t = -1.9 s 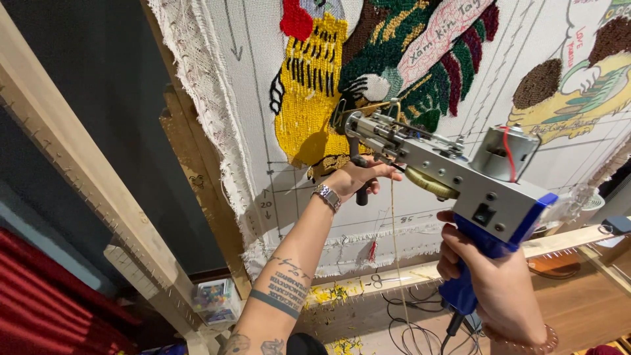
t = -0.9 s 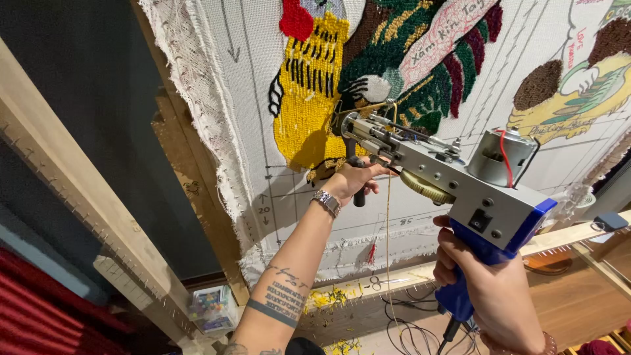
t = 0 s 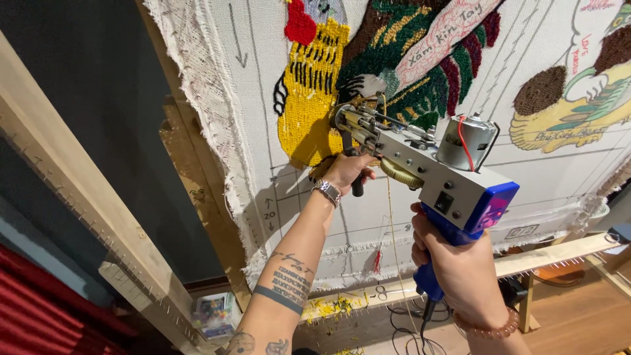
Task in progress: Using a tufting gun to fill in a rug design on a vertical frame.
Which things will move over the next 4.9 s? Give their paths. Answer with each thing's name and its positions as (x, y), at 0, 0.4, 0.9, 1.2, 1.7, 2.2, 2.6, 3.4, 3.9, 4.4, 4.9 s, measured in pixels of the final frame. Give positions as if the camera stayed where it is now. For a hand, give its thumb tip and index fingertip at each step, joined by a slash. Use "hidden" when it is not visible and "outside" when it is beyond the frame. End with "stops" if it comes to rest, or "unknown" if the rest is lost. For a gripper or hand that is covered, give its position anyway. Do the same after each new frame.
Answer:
blue and silver tufting gun: (429, 170) (427, 162) (453, 168) (487, 189) (521, 194) (530, 207) (521, 210) (484, 199) (462, 184) (439, 178) (438, 172)
tan yarn strand: (391, 217) (384, 203) (413, 209) (428, 233) (440, 235) (466, 245) (466, 245) (421, 238) (414, 230) (400, 225) (375, 217)
left hand: (381, 155)/(371, 162) (379, 149)/(372, 157) (391, 158)/(397, 159) (414, 172)/(413, 179) (426, 172)/(434, 176) (352, 129)/(339, 119) (345, 112)/(342, 114) (408, 185)/(404, 184) (402, 178)/(402, 174) (387, 173)/(388, 173) (385, 171)/(393, 171)
right hand: (418, 223)/(420, 211) (416, 211)/(416, 205) (445, 219)/(438, 204) (481, 246)/(468, 228) (520, 266)/(501, 240) (522, 267)/(507, 245) (512, 270)/(496, 247) (481, 256)/(471, 233) (457, 242)/(450, 222) (428, 229)/(431, 218) (420, 219)/(430, 208)

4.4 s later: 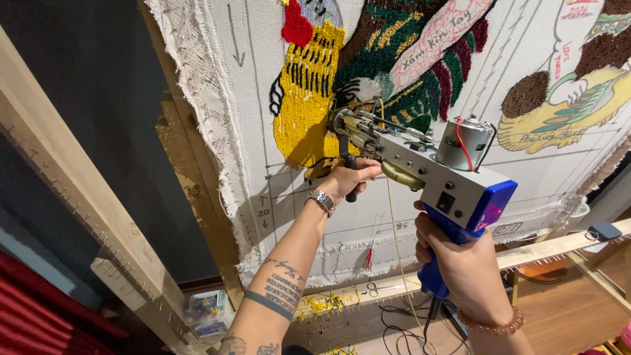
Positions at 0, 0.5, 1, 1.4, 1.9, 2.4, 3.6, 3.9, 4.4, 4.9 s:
blue and silver tufting gun: (429, 173) (428, 167) (426, 166) (414, 163) (420, 153) (458, 175) (453, 164) (440, 163) (430, 152) (439, 141)
tan yarn strand: (392, 217) (369, 209) (366, 210) (373, 206) (384, 199) (387, 214) (398, 216) (391, 212) (388, 200) (407, 208)
left hand: (381, 169)/(381, 169) (379, 167)/(386, 168) (379, 175)/(378, 180) (371, 155)/(367, 161) (373, 148)/(366, 158) (397, 170)/(404, 172) (395, 161)/(398, 162) (388, 155)/(389, 164) (379, 145)/(381, 149) (382, 137)/(391, 138)
right hand: (419, 219)/(421, 209) (411, 210)/(420, 199) (408, 208)/(414, 199) (395, 206)/(402, 200) (399, 196)/(402, 191) (446, 222)/(444, 207) (440, 214)/(442, 204) (426, 211)/(431, 198) (413, 197)/(417, 193) (419, 188)/(422, 179)

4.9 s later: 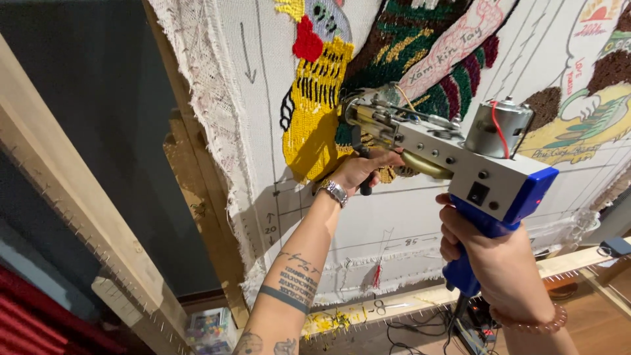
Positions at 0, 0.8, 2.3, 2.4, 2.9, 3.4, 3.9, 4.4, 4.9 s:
blue and silver tufting gun: (457, 163) (551, 215) (309, 320) (301, 325) (313, 316) (353, 298) (442, 314) (512, 318) (516, 325)
tan yarn strand: (420, 232) (450, 248) outside outside outside outside outside outside outside
left hand: (394, 156)/(402, 156) (448, 198)/(453, 195) (264, 344)/outside (258, 350)/outside (261, 342)/(256, 351) (292, 327)/(305, 326) (352, 332)/(356, 328) (408, 335)/(410, 333) (413, 345)/(411, 343)
right hand: (440, 215)/(442, 205) (554, 278)/(534, 253) (338, 131)/(345, 135) (338, 128)/(342, 134) (353, 151)/(358, 163) (424, 283)/(389, 285) (480, 353)/(474, 348) outside outside

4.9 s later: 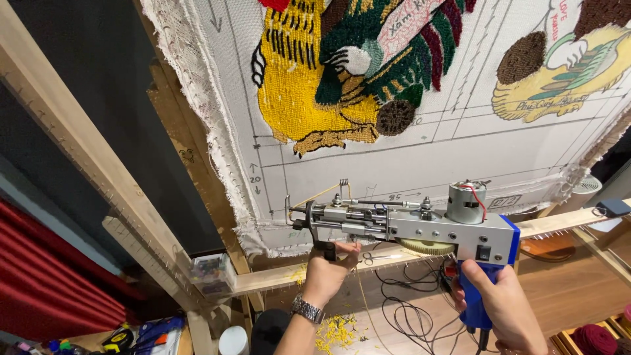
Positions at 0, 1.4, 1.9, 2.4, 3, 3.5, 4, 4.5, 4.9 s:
blue and silver tufting gun: (444, 234) (413, 140) (398, 127) (380, 122) (371, 115) (371, 116) (381, 106) (431, 117) (476, 125)
tan yarn strand: (362, 293) (368, 191) (367, 182) (362, 166) (358, 157) (355, 150) (376, 136) (391, 157) (429, 170)
left hand: (359, 254)/(358, 252) (353, 135)/(352, 134) (347, 127)/(310, 124) (340, 121)/(303, 118) (332, 113)/(309, 114) (332, 111)/(336, 117) (335, 105)/(315, 103) (353, 120)/(382, 123) (389, 130)/(402, 131)
right hand: (465, 260)/(462, 269) (394, 184)/(395, 176) (381, 175)/(382, 164) (348, 160)/(349, 162) (338, 154)/(340, 154) (338, 153)/(339, 152) (346, 144)/(346, 141) (408, 162)/(400, 155) (461, 179)/(446, 168)

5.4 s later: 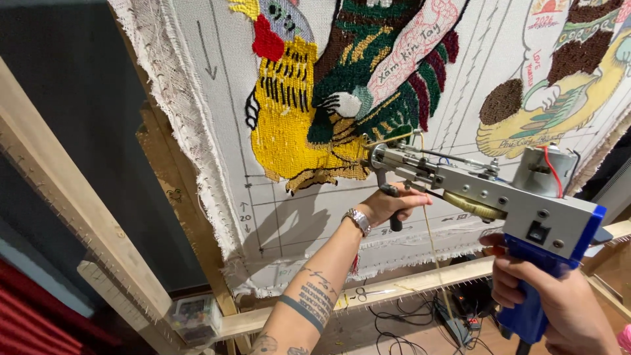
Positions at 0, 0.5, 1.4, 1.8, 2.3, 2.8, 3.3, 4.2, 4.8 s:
blue and silver tufting gun: (501, 199) (472, 239) (363, 248) (285, 231) (305, 249) (335, 274) (333, 268) (416, 278) (419, 277)
tan yarn strand: (431, 242) (398, 288) (332, 311) (398, 310) (463, 308) (578, 216) outside (339, 353) (339, 352)
left hand: (426, 202)/(431, 206) (385, 241)/(399, 248) (312, 278)/(325, 279) (243, 275)/(254, 271) (267, 281)/(270, 287) (291, 294)/(287, 312) (282, 293)/(292, 289) (333, 290)/(332, 288) (335, 298)/(337, 279)
right hand: (500, 261)/(478, 245) (488, 292)/(480, 285) outside/(342, 331) unknown

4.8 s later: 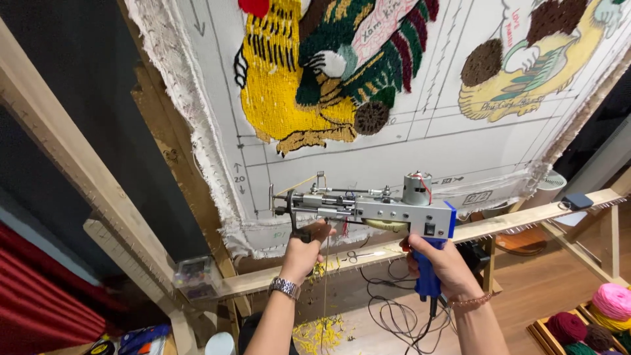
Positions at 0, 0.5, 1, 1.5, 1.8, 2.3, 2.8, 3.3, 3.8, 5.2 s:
blue and silver tufting gun: (396, 214) (401, 214) (398, 224) (400, 228) (400, 228) (398, 228) (399, 229) (406, 220) (416, 218) (413, 218)
left hand: (323, 236)/(325, 221) (324, 236)/(324, 221) (326, 241)/(326, 232) (325, 240)/(325, 232) (325, 239)/(326, 232) (322, 245)/(322, 233) (324, 240)/(324, 233) (333, 236)/(334, 235) (336, 240)/(340, 229) (338, 232)/(337, 238)
right hand: (409, 237)/(411, 242) (417, 240)/(415, 249) (411, 251)/(411, 256) (420, 255)/(413, 258) (419, 254)/(415, 259) (416, 255)/(410, 260) (415, 255)/(408, 261) (421, 247)/(416, 255) (430, 243)/(429, 246) (427, 247)/(425, 250)

